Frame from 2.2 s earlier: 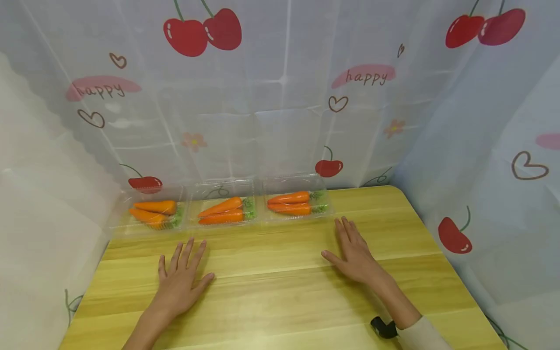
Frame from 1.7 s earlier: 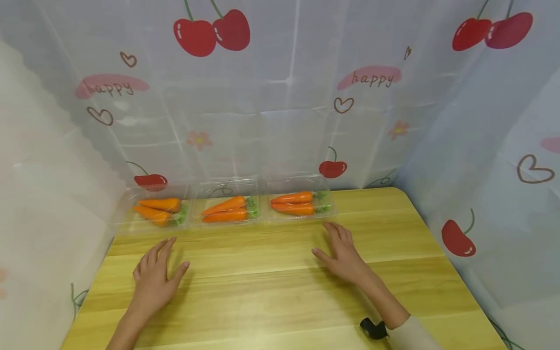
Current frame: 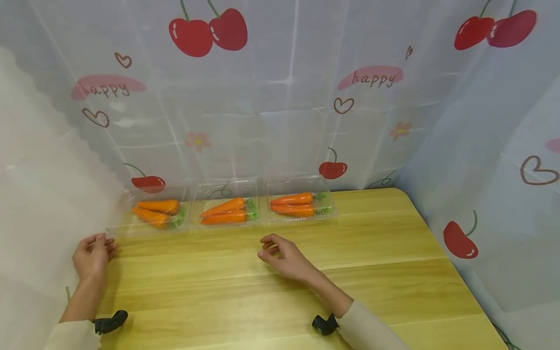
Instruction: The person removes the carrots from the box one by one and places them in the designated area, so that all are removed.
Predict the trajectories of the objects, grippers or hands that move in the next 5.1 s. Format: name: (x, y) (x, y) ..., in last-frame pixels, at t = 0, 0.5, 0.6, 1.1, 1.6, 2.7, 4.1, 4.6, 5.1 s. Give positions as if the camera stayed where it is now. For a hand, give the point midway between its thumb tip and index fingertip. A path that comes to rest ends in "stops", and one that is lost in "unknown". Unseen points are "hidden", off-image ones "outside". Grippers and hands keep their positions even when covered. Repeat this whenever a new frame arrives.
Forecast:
clear plastic clamshell box: (150, 213) (150, 214) (149, 214) (144, 222) (141, 233) (138, 255) (161, 289) (189, 287) (229, 278)
orange carrot with green top: (160, 206) (160, 206) (160, 206) (154, 214) (148, 224) (144, 245) (168, 273) (194, 271) (232, 263)
orange carrot with green top: (151, 217) (151, 217) (151, 217) (145, 225) (140, 237) (137, 260) (160, 291) (187, 289) (226, 280)
left hand: (106, 234) (110, 232) (109, 234) (101, 245) (94, 260) (87, 289) (111, 326) (142, 318) (185, 305)
right hand: (262, 247) (258, 248) (257, 248) (243, 250) (223, 254) (186, 253) (215, 283) (239, 282) (275, 280)

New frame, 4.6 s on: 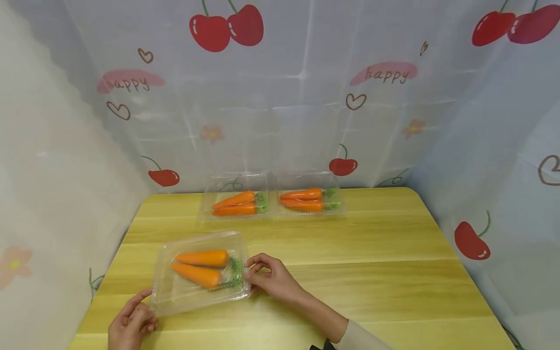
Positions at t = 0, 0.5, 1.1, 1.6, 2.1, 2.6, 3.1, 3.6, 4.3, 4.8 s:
clear plastic clamshell box: (200, 272) (238, 266) (275, 267) (286, 268) stops
orange carrot with green top: (206, 259) (241, 253) (275, 252) (285, 253) (287, 257) stops
orange carrot with green top: (199, 275) (235, 269) (271, 268) (281, 270) (283, 273) stops
left hand: (157, 299) (196, 290) (237, 285) (250, 291) (253, 291) (250, 293) (248, 300) (248, 290) (245, 269) (242, 240)
right hand: (247, 271) (282, 271) (322, 273) (334, 276) (336, 279) (335, 281) (336, 282) (337, 275) (339, 266) (338, 238)

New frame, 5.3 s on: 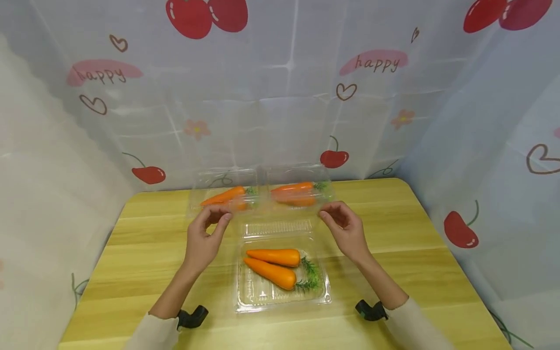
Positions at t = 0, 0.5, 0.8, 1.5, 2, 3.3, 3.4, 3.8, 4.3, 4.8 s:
orange carrot with green top: (278, 257) (278, 257) (278, 257) (278, 257) (278, 257) (278, 257) (278, 257) (277, 256) (279, 252) (294, 236)
left hand: (232, 216) (234, 196) (238, 191) (237, 191) (228, 205) (241, 255) stops
right hand: (324, 213) (318, 203) (318, 201) (319, 201) (319, 207) (287, 261) (287, 261) (287, 259) (289, 254) (305, 242)

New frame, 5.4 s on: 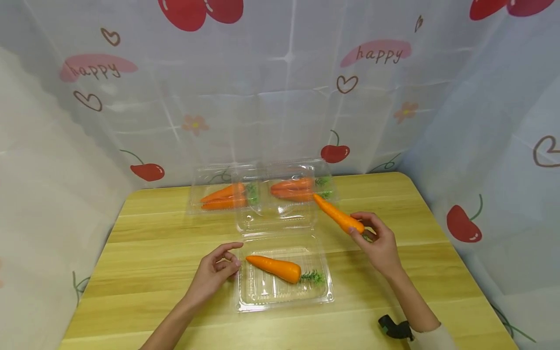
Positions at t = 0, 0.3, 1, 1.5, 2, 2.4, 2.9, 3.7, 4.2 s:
orange carrot with green top: (341, 217) (369, 210) (398, 201) (409, 196) stops
right hand: (353, 223) (379, 216) (410, 206) (421, 200) (414, 199) (413, 201) (414, 201) (363, 204) (317, 229)

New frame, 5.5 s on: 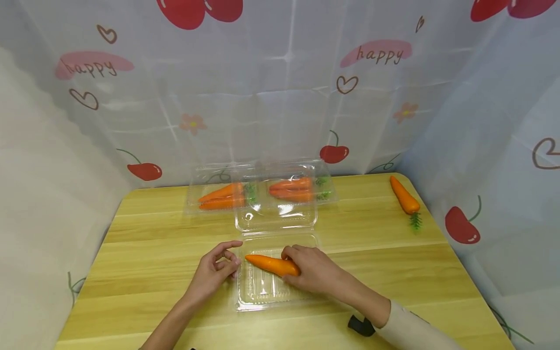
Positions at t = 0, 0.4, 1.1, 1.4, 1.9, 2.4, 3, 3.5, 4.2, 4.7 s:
orange carrot with green top: (277, 265) (277, 265) (292, 250) (311, 240) (343, 224) (380, 204) (391, 198) stops
right hand: (285, 270) (285, 269) (302, 256) (319, 246) (352, 231) (386, 211) (398, 201) (398, 203) (398, 199) (364, 211)

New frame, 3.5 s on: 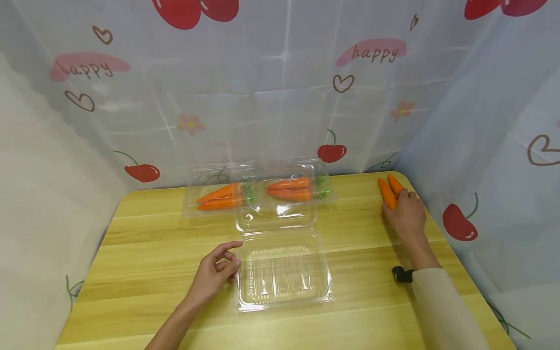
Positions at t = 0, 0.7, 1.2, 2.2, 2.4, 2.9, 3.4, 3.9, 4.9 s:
clear plastic clamshell box: (282, 257) (282, 257) (282, 257) (281, 257) (281, 257) (277, 259) (266, 265) (248, 271) (184, 280)
left hand: (244, 253) (244, 253) (243, 253) (242, 246) (242, 246) (239, 250) (227, 255) (208, 261) (140, 285)
right hand: (395, 201) (396, 197) (362, 209) (317, 236) (318, 237) (314, 240) (304, 244) (286, 247) (225, 253)

